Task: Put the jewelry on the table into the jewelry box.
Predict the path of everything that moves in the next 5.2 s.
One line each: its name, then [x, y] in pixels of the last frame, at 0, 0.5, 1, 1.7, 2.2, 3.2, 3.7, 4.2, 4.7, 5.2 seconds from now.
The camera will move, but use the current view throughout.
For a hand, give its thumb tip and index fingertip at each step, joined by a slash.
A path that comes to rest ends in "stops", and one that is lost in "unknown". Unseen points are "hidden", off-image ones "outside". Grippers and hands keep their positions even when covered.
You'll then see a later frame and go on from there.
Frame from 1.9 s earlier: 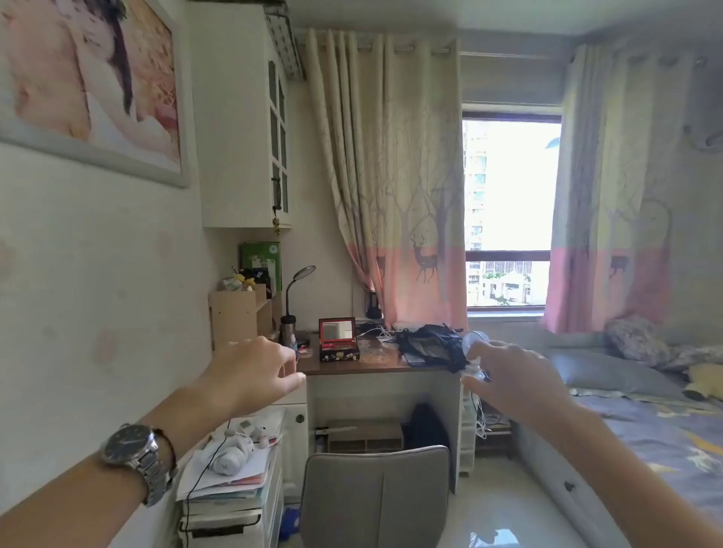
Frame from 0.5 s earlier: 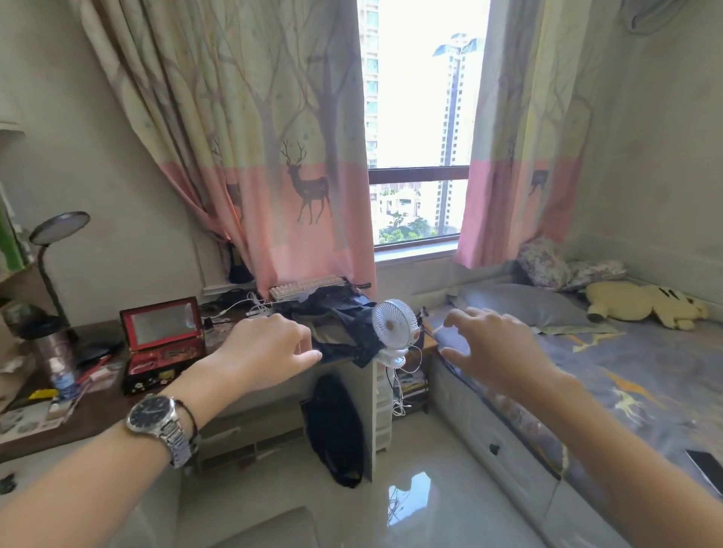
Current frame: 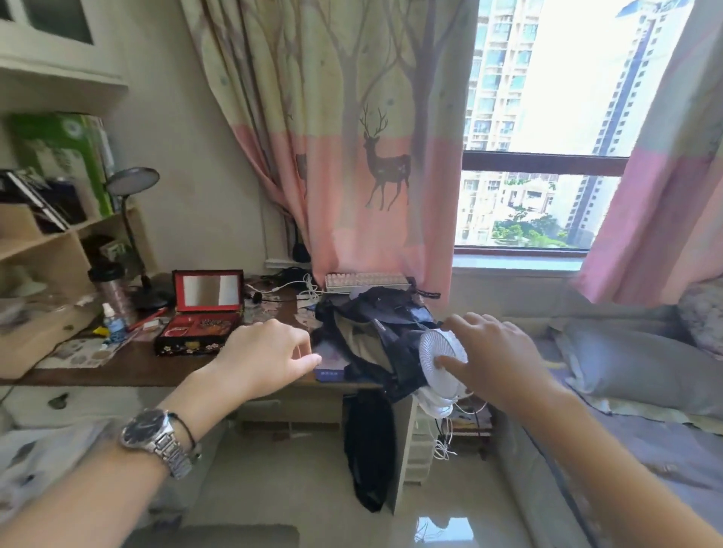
left hand: [327, 350]/[313, 348] [322, 280]/[308, 284] [302, 233]/[292, 239] [262, 229]/[251, 235] [233, 236]/[227, 240] [221, 313]/[220, 314] [240, 330]/[239, 332] [261, 357]/[263, 352] stops
right hand: [432, 347]/[441, 323] [389, 278]/[391, 261] [347, 229]/[347, 217] [305, 230]/[307, 221] [265, 239]/[270, 230] [252, 314]/[256, 303] [262, 332]/[267, 321] [261, 356]/[265, 349] [261, 359]/[262, 355] [261, 358]/[263, 356]

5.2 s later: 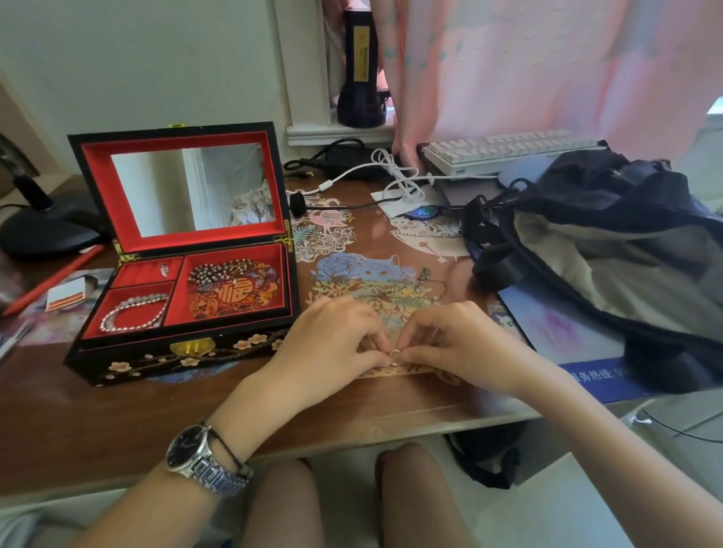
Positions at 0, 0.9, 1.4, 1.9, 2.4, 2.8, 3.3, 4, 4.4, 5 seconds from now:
silver ring: [394, 354] [182, 257] [120, 260] [122, 267] [81, 265] [85, 270] [128, 277] [120, 277] [127, 277] hidden
left hand: [399, 354]/[393, 349] [132, 299]/[133, 288] [118, 290]/[116, 264] [124, 285]/[124, 258] [121, 285]/[123, 257] [121, 285]/[123, 258] [121, 285]/[124, 259] [122, 285]/[125, 260] [126, 285]/[129, 264] [194, 255]/[185, 237]
right hand: [398, 359]/[399, 352] [199, 251]/[200, 252] [133, 254]/[129, 253] [126, 251]/[125, 255] [59, 233]/[79, 243] [72, 239]/[77, 241] [129, 271]/[129, 273] [136, 254]/[133, 271] [147, 255]/[132, 270] [294, 229]/[281, 223]

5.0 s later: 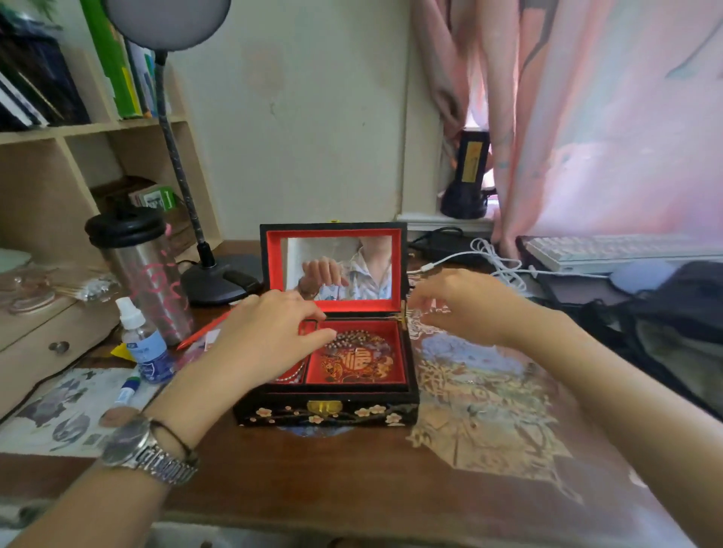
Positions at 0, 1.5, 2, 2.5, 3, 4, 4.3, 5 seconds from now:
thin small ring: hidden hidden [459, 376] [372, 323] [290, 312] [290, 317] [291, 321] [291, 326]
left hand: [343, 328]/[331, 310] [480, 396]/[480, 401] [465, 371]/[465, 371] [376, 320]/[375, 322] [292, 309]/[294, 312] [292, 314]/[295, 308] [291, 320]/[294, 312] [287, 321]/[294, 312]
right hand: [420, 313]/[408, 307] [497, 418]/[486, 403] [482, 418]/[476, 405] [401, 361]/[393, 352] [350, 351]/[342, 336] [328, 347]/[308, 337] [330, 346]/[308, 335] [334, 342]/[308, 334]

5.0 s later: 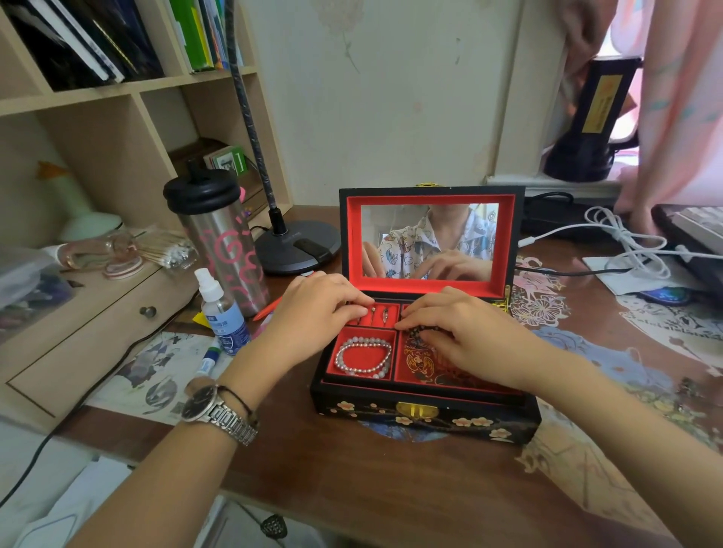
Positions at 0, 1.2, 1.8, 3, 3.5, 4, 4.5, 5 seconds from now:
small silver ring: hidden hidden [637, 414] [368, 308] [370, 306] [371, 315] stops
left hand: [367, 303]/[374, 292] [645, 455]/[638, 446] [646, 409]/[633, 409] [372, 292]/[369, 295] [375, 292]/[371, 293] [373, 313]/[374, 308] [375, 307]/[374, 303] [373, 306]/[377, 290]
right hand: [422, 332]/[392, 320] [684, 456]/[654, 429] [665, 442]/[631, 416] [422, 349]/[404, 325] [413, 341]/[392, 317] [414, 338]/[393, 319] [416, 337]/[393, 317] [422, 339]/[400, 316]

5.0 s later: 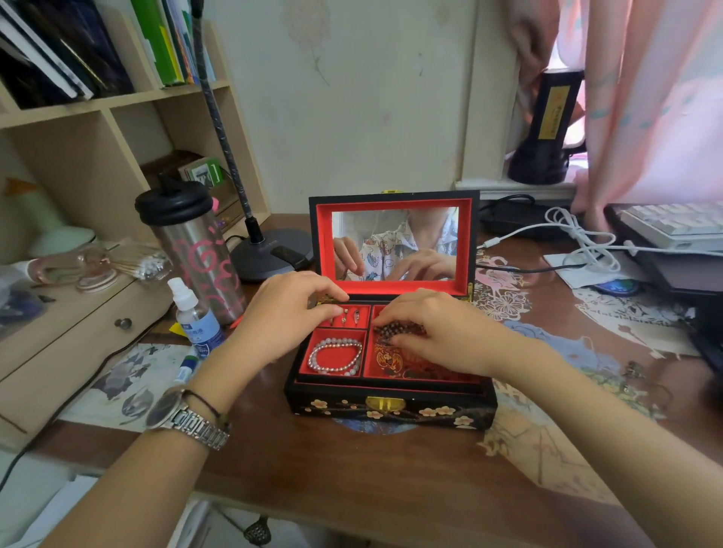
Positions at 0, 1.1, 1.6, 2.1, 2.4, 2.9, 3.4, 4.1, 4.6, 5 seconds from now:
thin chain necklace with pendant: [635, 379] [635, 379] [642, 377] [642, 376] [662, 346] [662, 312] [562, 286] [418, 347] [418, 367] [416, 365]
left hand: [344, 308]/[348, 292] [614, 388]/[601, 379] [587, 366]/[590, 371] [629, 358]/[624, 357] [677, 312]/[681, 312] [632, 243]/[637, 243] [505, 265]/[505, 267] [414, 332]/[413, 331] [407, 350]/[405, 350] [407, 342]/[405, 339]
right hand: [390, 337]/[370, 316] [660, 394]/[644, 371] [659, 387]/[648, 367] [641, 399]/[625, 354] [624, 372]/[606, 337] [640, 340]/[650, 345] [591, 288]/[585, 289] [431, 340]/[429, 335] [433, 356]/[430, 350] [440, 350]/[435, 343]

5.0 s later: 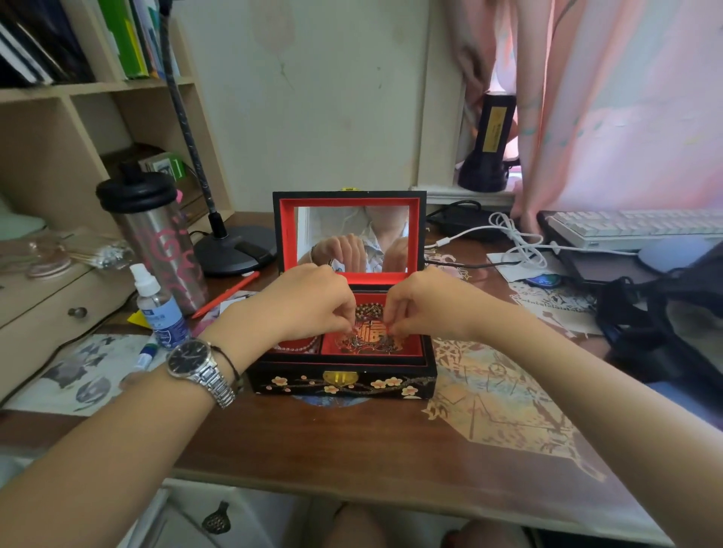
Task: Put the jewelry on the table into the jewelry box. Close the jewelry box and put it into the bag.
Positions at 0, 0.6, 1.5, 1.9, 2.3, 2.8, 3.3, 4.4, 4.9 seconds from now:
black floral jewelry box with red lining: [346, 304] [346, 304] [346, 310] [346, 327] [345, 343] [346, 342] [343, 339] [344, 337] [351, 333]
left hand: [361, 323]/[360, 321] [332, 193]/[344, 160] [347, 197]/[343, 201] [349, 255]/[349, 249] [349, 349]/[347, 343] [347, 360]/[350, 357] [347, 392]/[356, 326] [301, 354]/[276, 299] [313, 355]/[286, 296]
right hand: [390, 329]/[386, 324] [397, 201]/[383, 169] [394, 207]/[376, 199] [394, 278]/[380, 248] [393, 363]/[375, 318] [390, 372]/[376, 329] [391, 372]/[376, 330] [401, 333]/[418, 292] [410, 335]/[428, 289]

